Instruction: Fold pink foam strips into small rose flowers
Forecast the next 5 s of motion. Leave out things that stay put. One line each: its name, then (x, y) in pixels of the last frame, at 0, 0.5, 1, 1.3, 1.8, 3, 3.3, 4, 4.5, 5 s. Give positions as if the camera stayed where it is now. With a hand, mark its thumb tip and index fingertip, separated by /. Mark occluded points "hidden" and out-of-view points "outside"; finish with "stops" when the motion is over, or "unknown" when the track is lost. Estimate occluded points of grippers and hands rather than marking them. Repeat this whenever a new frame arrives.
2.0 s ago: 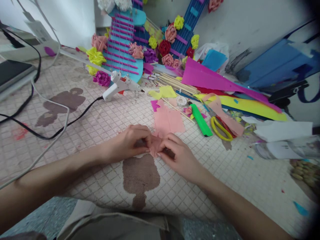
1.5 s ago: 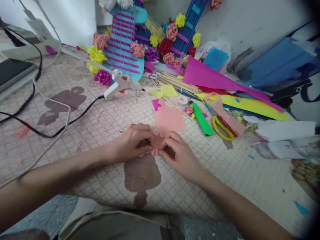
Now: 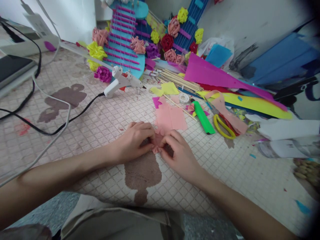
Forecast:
left hand: (154, 145)/(153, 146) (154, 144)/(153, 147) (152, 143)/(153, 146) (152, 144)/(153, 146) (152, 144)/(152, 146) (155, 147)/(154, 139) (155, 146)/(154, 139) (148, 141)/(150, 134) (148, 142)/(150, 133) (146, 135)/(150, 129)
right hand: (163, 148)/(162, 151) (160, 149)/(159, 151) (159, 149)/(159, 150) (158, 149)/(159, 150) (156, 151)/(159, 150) (169, 147)/(164, 148) (160, 148)/(161, 146) stops

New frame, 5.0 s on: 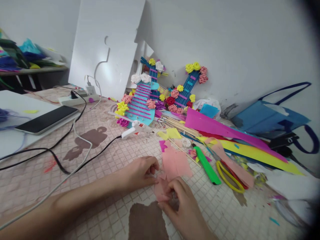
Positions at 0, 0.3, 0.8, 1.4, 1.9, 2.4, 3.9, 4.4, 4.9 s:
small pink sheet piece: (162, 190) (162, 190) (163, 191) (161, 190) (162, 189) (162, 188) (164, 191) (165, 189) (167, 181)
left hand: (154, 180)/(157, 173) (153, 179)/(157, 173) (158, 179)/(159, 181) (159, 179)/(158, 181) (156, 174)/(156, 176) (158, 179)/(159, 181) (162, 195)/(162, 200) (161, 191)/(162, 197) (158, 182)/(160, 187)
right hand: (166, 201)/(168, 198) (166, 201)/(168, 197) (178, 203)/(165, 198) (174, 203)/(166, 200) (173, 199)/(167, 197) (171, 200)/(166, 197) unknown

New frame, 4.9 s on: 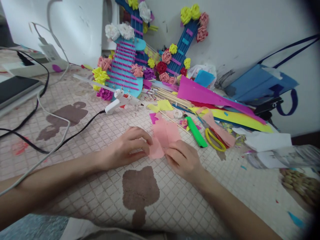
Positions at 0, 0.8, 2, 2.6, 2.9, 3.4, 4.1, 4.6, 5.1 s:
left hand: (147, 151)/(149, 155) (146, 151)/(147, 153) (144, 151)/(147, 153) (144, 151)/(145, 153) (144, 150)/(145, 152) (145, 150)/(144, 152) (147, 150)/(144, 152) (146, 150)/(143, 152) (152, 152)/(147, 152)
right hand: (167, 155)/(163, 155) (161, 161)/(160, 160) (162, 159)/(160, 161) (163, 159)/(162, 161) (163, 158)/(162, 160) (163, 157)/(162, 159) (162, 156)/(163, 159) (162, 156)/(162, 159) (159, 154)/(159, 156)

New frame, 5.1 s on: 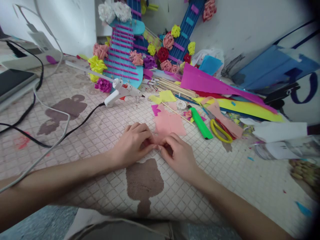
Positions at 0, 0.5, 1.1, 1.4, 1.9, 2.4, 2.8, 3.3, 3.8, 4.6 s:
small pink sheet piece: (157, 141) (158, 141) (160, 142) (159, 142) (160, 142) (161, 137) (159, 137) (154, 145) (159, 148) (155, 142)
left hand: (155, 145)/(150, 144) (157, 145)/(150, 144) (150, 137)/(151, 133) (149, 137)/(150, 135) (151, 138)/(153, 136) (153, 136)/(153, 137) (157, 139)/(153, 139) (160, 137)/(155, 138) (160, 136)/(158, 132) (150, 133)/(146, 130)
right hand: (162, 147)/(162, 149) (167, 148)/(163, 147) (171, 142)/(169, 143) (169, 143)/(169, 144) (169, 144)/(168, 144) (171, 137)/(169, 135) (168, 136)/(171, 138) (162, 137)/(162, 134) (158, 147)/(160, 142) (160, 152)/(163, 148)

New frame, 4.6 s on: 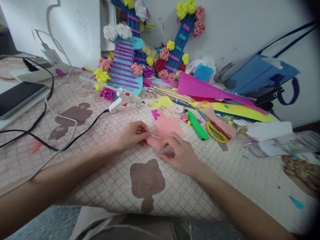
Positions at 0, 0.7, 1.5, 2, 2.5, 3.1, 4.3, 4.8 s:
left hand: (151, 135)/(147, 133) (140, 144)/(147, 144) (145, 144)/(148, 145) (145, 144)/(147, 146) stops
right hand: (160, 153)/(163, 149) (164, 149)/(160, 148) (165, 146)/(160, 147) stops

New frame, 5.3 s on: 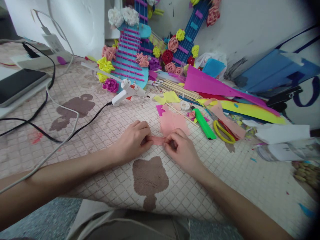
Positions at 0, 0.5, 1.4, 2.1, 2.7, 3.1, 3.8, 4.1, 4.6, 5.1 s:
left hand: (150, 140)/(148, 143) (152, 139)/(153, 141) (151, 139)/(154, 141) (152, 139)/(153, 141) (152, 136)/(151, 140) (151, 135)/(151, 140) (149, 134)/(149, 137) (150, 134)/(151, 136) (161, 140)/(159, 136) (159, 139)/(158, 141)
right hand: (167, 144)/(166, 146) (165, 144)/(163, 144) (167, 147)/(161, 143) (168, 144)/(163, 144) (166, 142)/(166, 143) (168, 139)/(167, 142) (167, 139)/(167, 141) (167, 139)/(166, 139) (167, 141)/(167, 142) (161, 144)/(162, 143)

